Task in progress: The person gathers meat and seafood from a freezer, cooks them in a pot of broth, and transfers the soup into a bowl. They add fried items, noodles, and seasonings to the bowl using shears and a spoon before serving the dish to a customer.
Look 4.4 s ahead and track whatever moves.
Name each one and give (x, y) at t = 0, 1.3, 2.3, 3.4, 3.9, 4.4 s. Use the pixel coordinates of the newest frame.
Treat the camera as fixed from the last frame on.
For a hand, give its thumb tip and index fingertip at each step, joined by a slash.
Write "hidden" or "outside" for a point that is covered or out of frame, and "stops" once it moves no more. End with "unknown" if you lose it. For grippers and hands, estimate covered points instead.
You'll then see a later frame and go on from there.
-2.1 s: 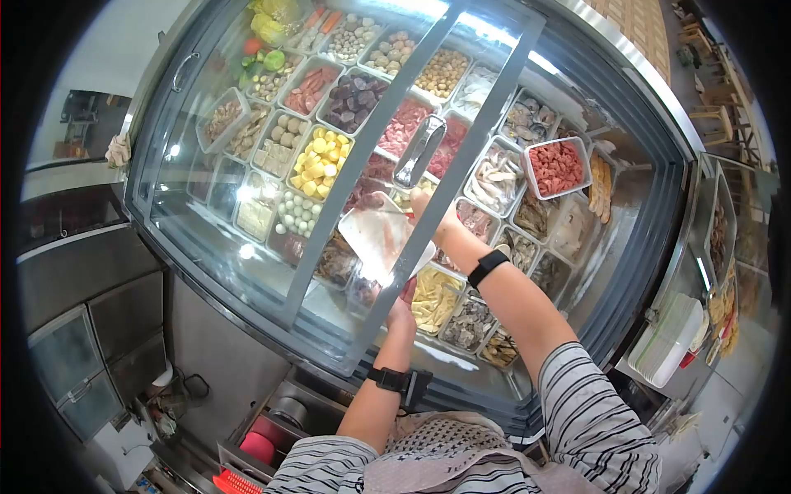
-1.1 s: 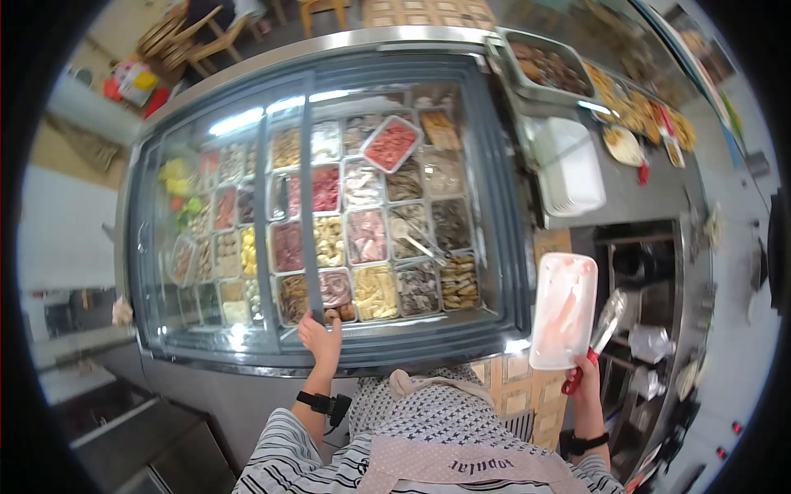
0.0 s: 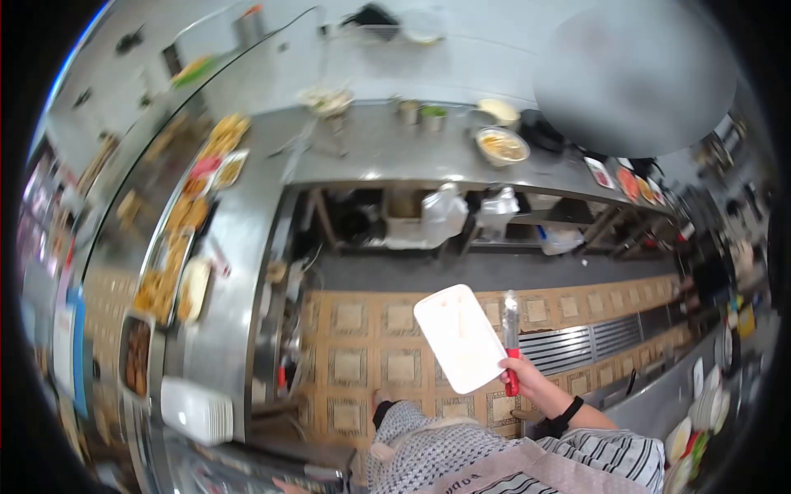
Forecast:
white rectangular tray with meat stains: (460, 338) (629, 187) (627, 149) (621, 143) stops
red-handled metal tongs: (512, 343) (644, 201) (636, 153) (625, 147) stops
blue-rimmed bowl of noodles: (502, 146) (502, 146) (502, 146) (509, 145) (513, 152) (543, 147)
left hand: (304, 484)/(282, 477) (541, 185)/(536, 188) (613, 159)/(607, 164) (524, 152)/(519, 161) (524, 166)/(509, 165) (548, 160)/(536, 158)
right hand: (500, 363)/(501, 359) (636, 205)/(636, 207) (634, 160)/(638, 161) (577, 127)/(573, 120) (594, 121)/(590, 117) (587, 120)/(583, 116)

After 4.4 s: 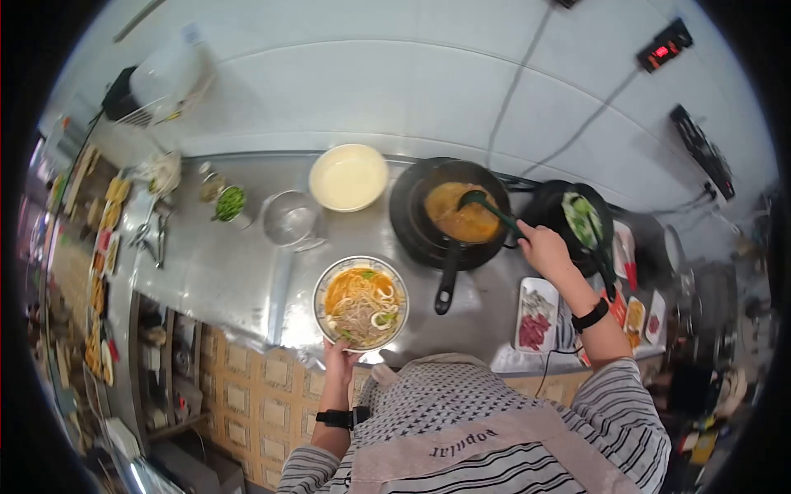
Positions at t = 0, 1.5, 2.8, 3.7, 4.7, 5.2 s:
blue-rimmed bowl of noodles: (361, 304) (379, 300) (379, 300) (379, 300) (371, 299) (371, 300)
black saucepan with long handle: (460, 207) (450, 219) (317, 285) (338, 284) (456, 208) (456, 208)
dark green ladle: (492, 211) (470, 213) (419, 321) (384, 315) (477, 234) (477, 234)
left hand: (348, 344)/(337, 324) (450, 292)/(445, 292) (349, 381)/(336, 378) (371, 389)/(364, 388) (339, 292)/(321, 281) (347, 342)/(337, 314)
right hand: (524, 241)/(521, 223) (512, 258)/(511, 237) (469, 352)/(457, 340) (440, 333)/(426, 325) outside (493, 317)/(485, 302)

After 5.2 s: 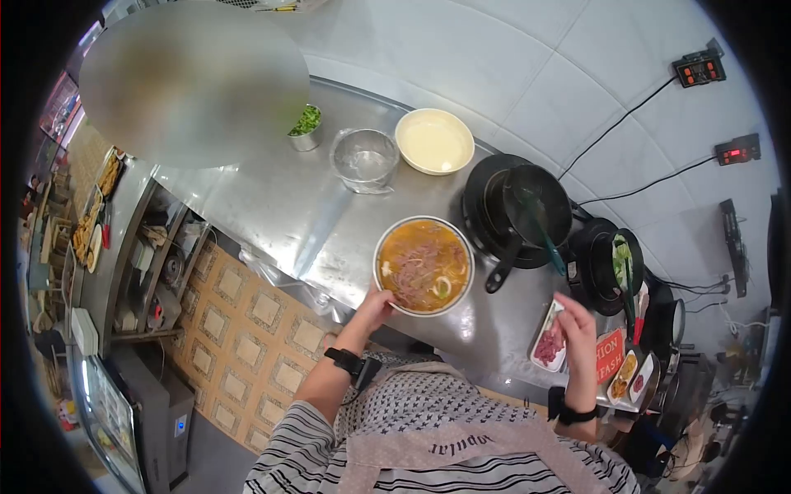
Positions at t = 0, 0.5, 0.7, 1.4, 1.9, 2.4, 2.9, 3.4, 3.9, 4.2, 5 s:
blue-rimmed bowl of noodles: (424, 266) (303, 262) (232, 240) (108, 179) (89, 155) (69, 121) hidden hidden hidden hidden hidden
white plastic spoon: hidden hidden hidden hidden (201, 72) (91, 55) hidden hidden hidden hidden hidden
left hand: (394, 299)/(388, 268) (251, 291)/(260, 258) (188, 273)/(196, 245) (82, 208)/(88, 194) (62, 182)/(72, 170) unknown
right hand: (562, 313)/(556, 297) (396, 257)/(388, 250) (269, 173)/(269, 175) (219, 86)/(223, 89) (217, 62)/(218, 64) unknown

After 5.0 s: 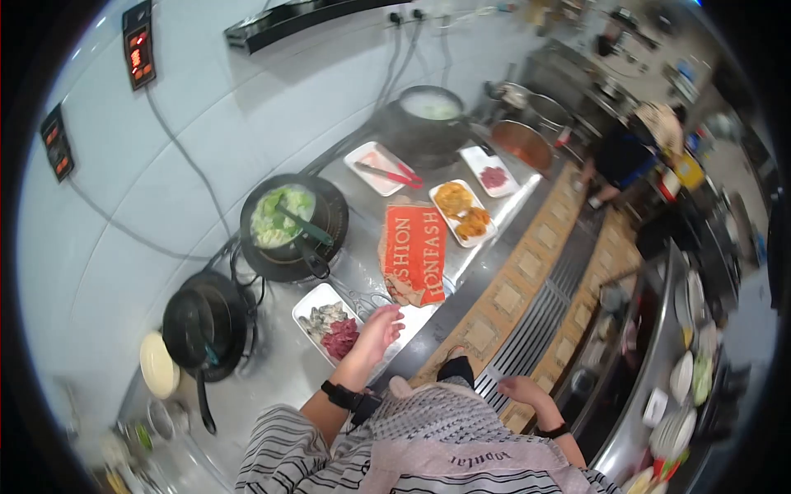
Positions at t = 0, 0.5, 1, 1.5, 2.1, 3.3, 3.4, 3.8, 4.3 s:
dark green ladle: (305, 225) (305, 225) (289, 179) (294, 179) (343, 136) hidden hidden hidden hidden
dark green ladle: hidden hidden hidden hidden hidden (466, 92) (467, 92) (469, 84) (455, 108)
left hand: (395, 312)/(397, 307) (349, 272)/(346, 270) (298, 275)/(299, 270) (312, 272)/(308, 265) (334, 281)/(341, 273) (492, 193)/(479, 197) (493, 194)/(482, 193) (495, 198)/(483, 194) (426, 161)/(405, 168)
right hand: (499, 390)/(501, 384) (344, 230)/(322, 220) (288, 164)/(304, 164) (317, 176)/(307, 176) (364, 138)/(355, 134) (489, 75)/(485, 76) (481, 70)/(480, 78) (493, 65)/(487, 71) (502, 116)/(492, 101)

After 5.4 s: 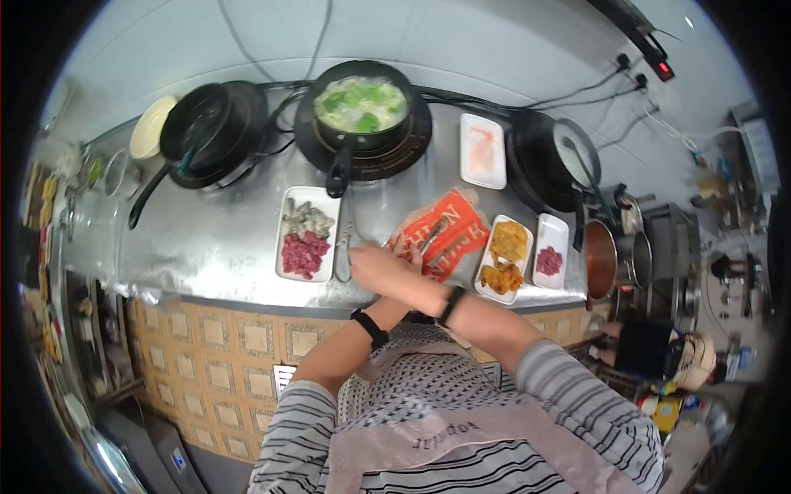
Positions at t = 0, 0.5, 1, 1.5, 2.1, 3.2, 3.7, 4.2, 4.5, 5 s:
red-handled metal tongs: (423, 241) (427, 236) (402, 253) (409, 261) (391, 280) (298, 302) (443, 286) (470, 289) (473, 282) (470, 281)
orange printed paper bag: (442, 235) (441, 235) (427, 247) (422, 261) (438, 258) (417, 252) stops
metal kitchen shears: (349, 241) (354, 226) (354, 241) (354, 241) (354, 241) (356, 235) (528, 351) (533, 324) (533, 321) (526, 320)
left hand: (423, 267)/(407, 248) (426, 275)/(406, 258) (392, 291)/(373, 265) (398, 293)/(386, 273) (394, 296)/(393, 286) (297, 323)/(312, 313) (444, 316)/(427, 296) (480, 315)/(464, 310) (487, 298)/(475, 302) (479, 299)/(469, 301)
right hand: (357, 267)/(358, 260) (340, 247)/(343, 236) (461, 225)/(472, 220) (428, 277)/(423, 265) (472, 244)/(467, 235) (360, 269)/(372, 239) (527, 352)/(519, 351) (538, 323)/(526, 332) (541, 319)/(528, 329) (534, 322)/(517, 328)

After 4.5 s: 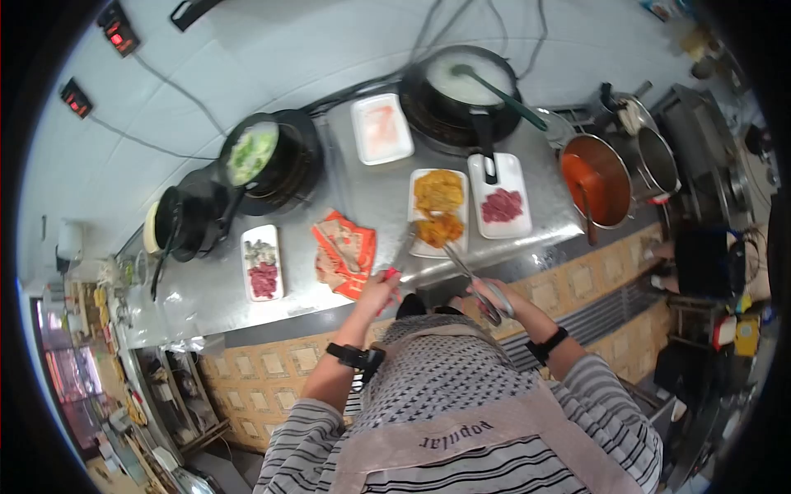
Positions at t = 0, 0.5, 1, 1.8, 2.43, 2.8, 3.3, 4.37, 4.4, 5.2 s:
red-handled metal tongs: (398, 259) (385, 259) (373, 254) (381, 253) (377, 257) (366, 256) (362, 241) (386, 222) (386, 221) (334, 223)
metal kitchen shears: (476, 283) (470, 284) (452, 274) (446, 271) (449, 276) (442, 271) (439, 261) (428, 236) (428, 237) hidden
golden fried fritter: (438, 230) (429, 231) (418, 228) (422, 222) (420, 225) (407, 224) (398, 208) (417, 213) stops
left hand: (401, 274)/(399, 279) (382, 277)/(382, 281) (371, 273)/(368, 278) (379, 270)/(380, 274) (378, 269)/(379, 274) (364, 265)/(367, 272) (362, 253)/(364, 261) (386, 244)/(379, 245) (386, 243)/(377, 241) (342, 249)/(312, 227)
right hand: (475, 280)/(473, 293) (467, 285)/(463, 295) (445, 273)/(449, 288) (441, 272)/(440, 280) (435, 274)/(447, 283) (442, 266)/(439, 285) (438, 260)/(433, 278) (415, 226)/(422, 248) (414, 228)/(422, 248) (535, 137)/(545, 116)

